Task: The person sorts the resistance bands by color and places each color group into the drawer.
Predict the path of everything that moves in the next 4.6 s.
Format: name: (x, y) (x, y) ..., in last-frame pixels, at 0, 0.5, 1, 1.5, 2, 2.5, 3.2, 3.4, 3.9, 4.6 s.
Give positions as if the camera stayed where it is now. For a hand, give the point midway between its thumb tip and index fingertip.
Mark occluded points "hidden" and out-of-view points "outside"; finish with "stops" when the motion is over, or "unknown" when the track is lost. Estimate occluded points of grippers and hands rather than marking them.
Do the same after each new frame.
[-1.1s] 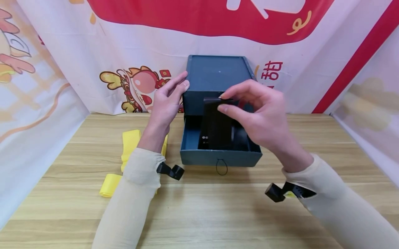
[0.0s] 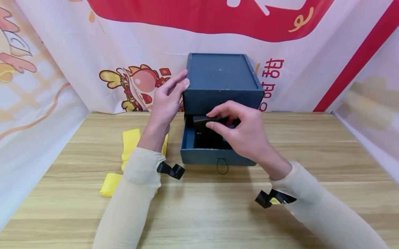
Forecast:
dark blue drawer: (222, 146) (222, 146) (222, 146) (222, 146) (222, 146) (222, 146) (222, 146) (222, 145) (221, 144) (221, 131)
right hand: (206, 119) (206, 126) (207, 128) (209, 127) (210, 126) (217, 126) (222, 167) (220, 166) (219, 163) (219, 144)

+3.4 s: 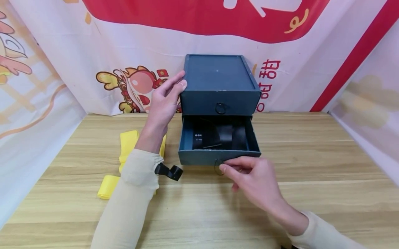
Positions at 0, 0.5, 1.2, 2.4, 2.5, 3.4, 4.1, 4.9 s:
dark blue drawer: (219, 146) (219, 145) (219, 132) (217, 123) stops
left hand: (181, 76) (181, 76) (181, 76) (181, 76) (181, 76) (197, 132) (211, 141) (211, 155)
right hand: (218, 167) (217, 164) (217, 145) (216, 129) (218, 127) (242, 71) stops

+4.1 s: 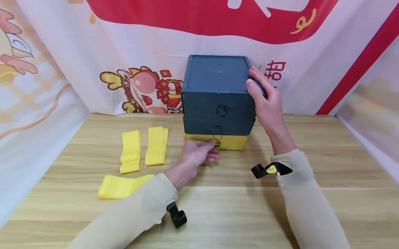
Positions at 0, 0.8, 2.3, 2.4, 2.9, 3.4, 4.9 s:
yellow drawer: (216, 142) (216, 147) (218, 159) stops
yellow resistance band: (125, 187) (125, 187) (125, 187) (125, 187) (125, 187) (130, 192) (174, 147)
left hand: (213, 143) (213, 157) (162, 174) (160, 175) (157, 179) (156, 185) (172, 125)

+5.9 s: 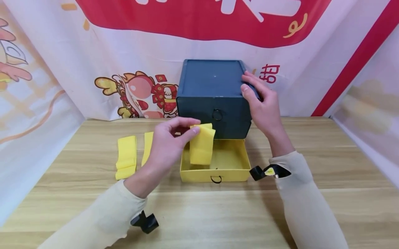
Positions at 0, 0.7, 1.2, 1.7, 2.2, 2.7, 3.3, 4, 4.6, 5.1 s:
yellow resistance band: (202, 145) (197, 156) (194, 155) (194, 155) (194, 155) (197, 158) stops
left hand: (196, 125) (194, 145) (192, 144) (191, 145) (191, 146) (189, 146) (161, 128) (153, 131) stops

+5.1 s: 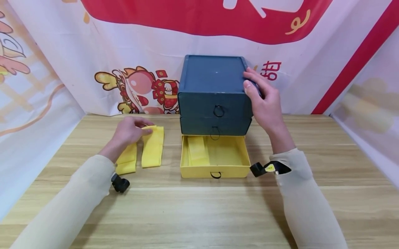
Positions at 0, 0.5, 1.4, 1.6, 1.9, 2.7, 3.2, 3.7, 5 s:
yellow resistance band: (153, 146) (151, 138) (172, 127) (185, 134) (198, 132) (217, 151) (225, 158) (218, 152) (218, 152)
left hand: (150, 128) (144, 119) (162, 109) (174, 111) (191, 115) (216, 141) (220, 155) (213, 147) (203, 141)

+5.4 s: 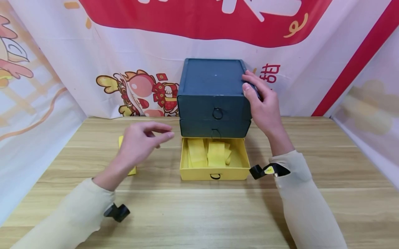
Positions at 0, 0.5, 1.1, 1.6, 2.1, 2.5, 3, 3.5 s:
yellow resistance band: (127, 158) (127, 158) (127, 158) (126, 155) (127, 151) (130, 138) (156, 135) (187, 131)
left hand: (171, 132) (129, 122) (121, 133) (122, 138) (123, 132) (126, 118) (146, 109) (175, 107)

